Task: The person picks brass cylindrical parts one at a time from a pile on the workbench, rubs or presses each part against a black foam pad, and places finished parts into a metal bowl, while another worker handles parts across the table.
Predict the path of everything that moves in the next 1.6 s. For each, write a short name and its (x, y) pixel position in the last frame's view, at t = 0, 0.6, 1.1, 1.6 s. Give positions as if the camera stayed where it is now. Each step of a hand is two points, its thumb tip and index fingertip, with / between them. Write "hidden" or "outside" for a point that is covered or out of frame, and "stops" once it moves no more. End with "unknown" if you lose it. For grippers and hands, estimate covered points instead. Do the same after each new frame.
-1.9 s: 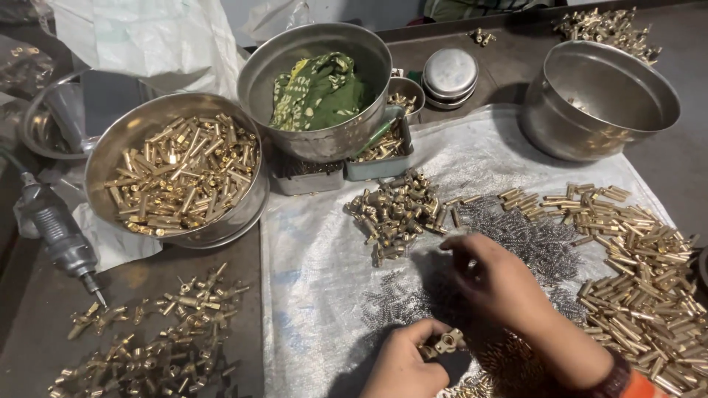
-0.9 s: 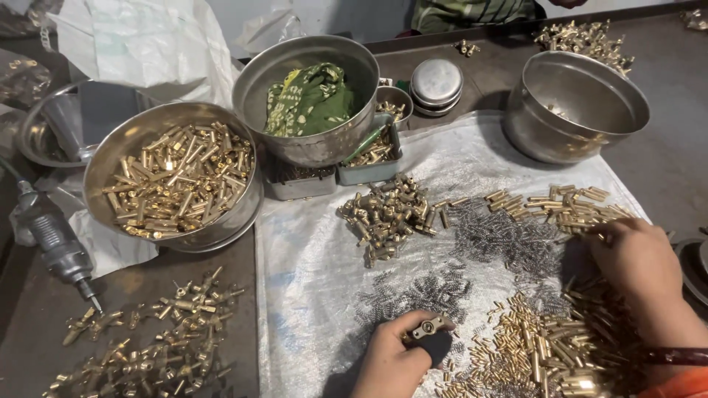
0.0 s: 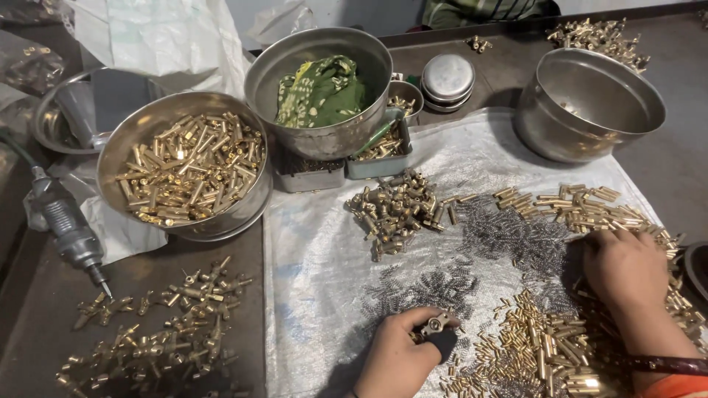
brass valve body: (436, 325) (434, 336) (424, 344) (408, 332)
left hand: (448, 334)/(455, 320) (445, 351)/(445, 334) (435, 321)/(450, 337) (406, 293)/(429, 315)
right hand: (586, 250)/(596, 240) (461, 322)/(452, 302) (484, 316)/(475, 293) (476, 346)/(460, 320)

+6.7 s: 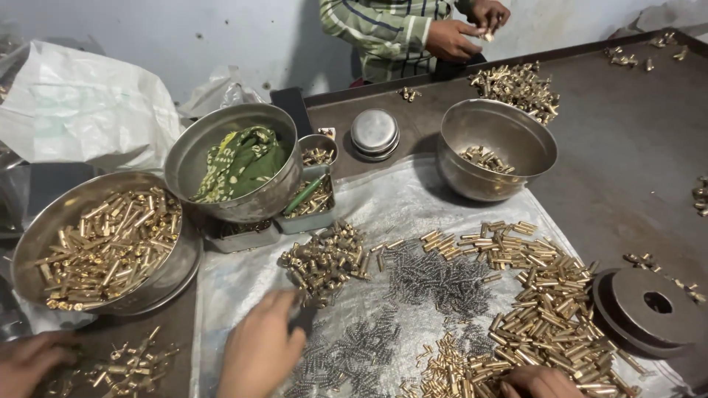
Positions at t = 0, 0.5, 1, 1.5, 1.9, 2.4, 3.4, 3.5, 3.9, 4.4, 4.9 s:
brass valve body: hidden (301, 237) (403, 368) (383, 368) (383, 373) (373, 372) (384, 384) (382, 383) (380, 382) outside (363, 388)
left hand: (296, 332)/(296, 287) (293, 255)/(295, 232) (404, 393)/(423, 364) (399, 383)/(402, 372) outside/(395, 375) (389, 389)/(394, 370) (398, 396)/(398, 388) (398, 397)/(397, 388) (389, 397)/(388, 387) (374, 360)/(393, 376) (369, 350)/(378, 376)
right hand: (503, 380)/(512, 375) (507, 377)/(516, 374) (492, 354)/(486, 331) (465, 326)/(458, 313) (428, 357)/(418, 331) (433, 330)/(411, 307) (400, 361)/(393, 357) (403, 360)/(395, 357) (391, 373)/(390, 366) (379, 391)/(373, 373) (440, 350)/(429, 330)

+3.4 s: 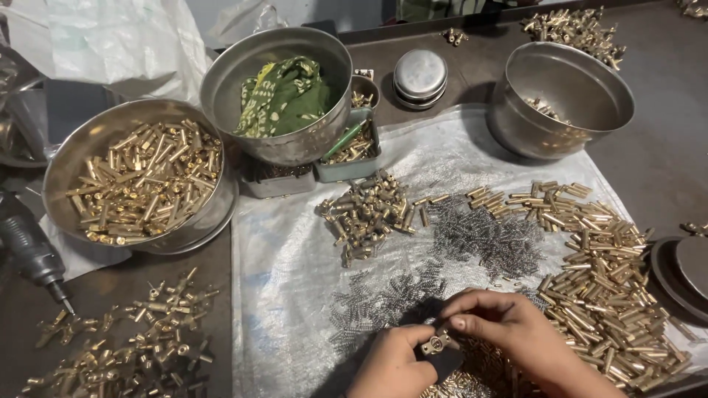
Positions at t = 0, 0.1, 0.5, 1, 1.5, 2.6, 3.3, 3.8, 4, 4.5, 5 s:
brass valve body: (436, 345) (433, 345) (431, 343) (421, 368) (411, 348) (413, 348) hidden hidden hidden hidden hidden
brass valve body: hidden hidden hidden hidden hidden hidden hidden hidden (341, 248) (428, 338) (424, 333)
left hand: (453, 358)/(450, 350) (452, 359)/(448, 350) (441, 357)/(438, 349) (429, 322)/(446, 338) (418, 311)/(426, 337) (402, 324)/(409, 333) (226, 337)/(206, 319) (348, 273)/(342, 246) (353, 273)/(347, 232) (458, 355)/(448, 347) (436, 349)/(439, 332)
right hand: (455, 324)/(445, 319) (458, 324)/(447, 320) (446, 335)/(442, 328) (439, 352)/(433, 334) (492, 316)/(481, 296) (436, 350)/(433, 330) (473, 334)/(476, 322) (480, 346)/(482, 331) (523, 306)/(524, 295) (489, 304)/(492, 287) (459, 323)/(455, 309)

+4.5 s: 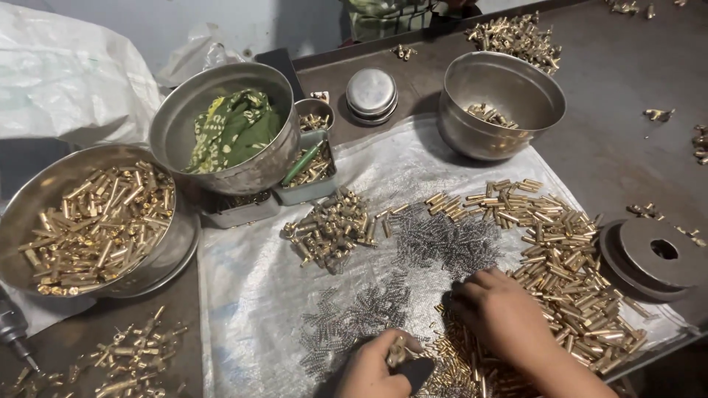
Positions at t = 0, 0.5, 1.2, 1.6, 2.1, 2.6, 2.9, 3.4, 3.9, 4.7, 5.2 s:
brass valve body: (399, 352) (395, 346) (394, 339) (402, 343) (407, 361) (401, 352) (398, 353) (407, 366) (403, 367) (384, 349) (388, 349)
brass tube: hidden hidden hidden hidden (414, 343) (418, 342) (417, 331) (408, 356) hidden hidden hidden
left hand: (429, 365)/(420, 358) (407, 362)/(410, 344) (411, 352)/(414, 336) (419, 354)/(422, 343) (426, 371)/(427, 355) (420, 366)/(420, 357) (418, 365)/(422, 344) (417, 383)/(424, 371) (410, 344)/(416, 374) (378, 314)/(398, 354) (378, 318)/(398, 338)
right hand: (457, 310)/(459, 292) (424, 334)/(419, 320) (524, 291)/(512, 263) (512, 287)/(520, 266) (428, 342)/(413, 326) (431, 349)/(418, 330) (425, 343)/(410, 321) (418, 360)/(413, 347) (437, 341)/(431, 326) (451, 336)/(439, 317) (405, 353)/(403, 340)

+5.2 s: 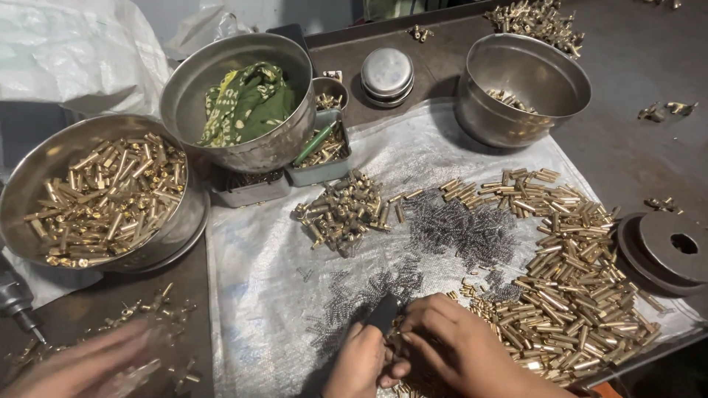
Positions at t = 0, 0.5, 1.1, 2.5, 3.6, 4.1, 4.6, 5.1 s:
brass valve body: (395, 337) (398, 362) hidden hidden hidden hidden hidden hidden
brass valve body: hidden hidden hidden (393, 318) (397, 332) (399, 335) (407, 339) (444, 329)
brass tube: hidden hidden hidden hidden hidden (450, 301) (433, 328) (478, 339)
left hand: (386, 306)/(405, 327) (398, 313)/(414, 342) (300, 251)/(306, 222) (405, 328)/(406, 315) (413, 348)/(417, 338) (417, 346)/(420, 337) (420, 358)/(426, 344) (462, 346)/(462, 334)
right hand: (414, 341)/(412, 328) (424, 350)/(427, 339) (452, 336)/(451, 323) (444, 322)/(437, 296) (538, 247)/(543, 230) (455, 306)/(449, 300) (440, 337)/(424, 322) (488, 350)/(484, 336)

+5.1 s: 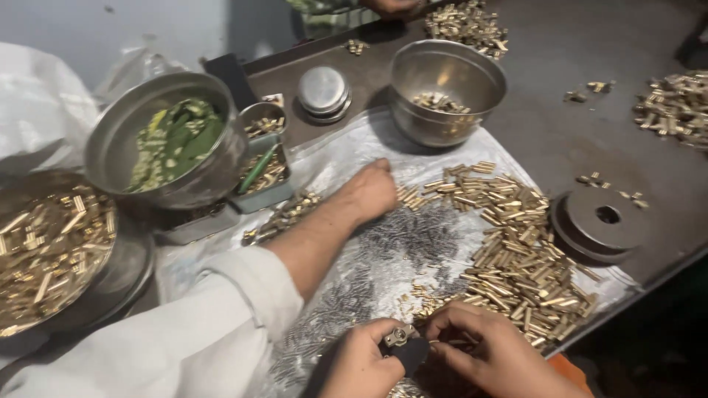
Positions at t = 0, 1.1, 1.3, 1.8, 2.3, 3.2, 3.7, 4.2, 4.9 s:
brass valve body: (398, 336) (461, 331) (463, 343) (460, 352) (401, 376) (356, 355) (350, 363) hidden hidden
brass tube: (429, 342) (485, 315) (475, 327) (468, 340) hidden hidden hidden hidden hidden
left hand: (416, 351)/(416, 339) (459, 349)/(471, 325) (467, 360)/(476, 327) (455, 377)/(477, 356) (411, 336)/(421, 361) (345, 315)/(358, 337) (342, 322)/(358, 341) outside (226, 256)/(220, 242)
right hand: (440, 351)/(435, 337) (503, 317)/(493, 302) (491, 329)/(479, 316) (486, 345)/(477, 326) (434, 316)/(426, 297) (371, 352)/(365, 335) (381, 356)/(384, 343) (433, 334)/(429, 330) (449, 352)/(447, 349)

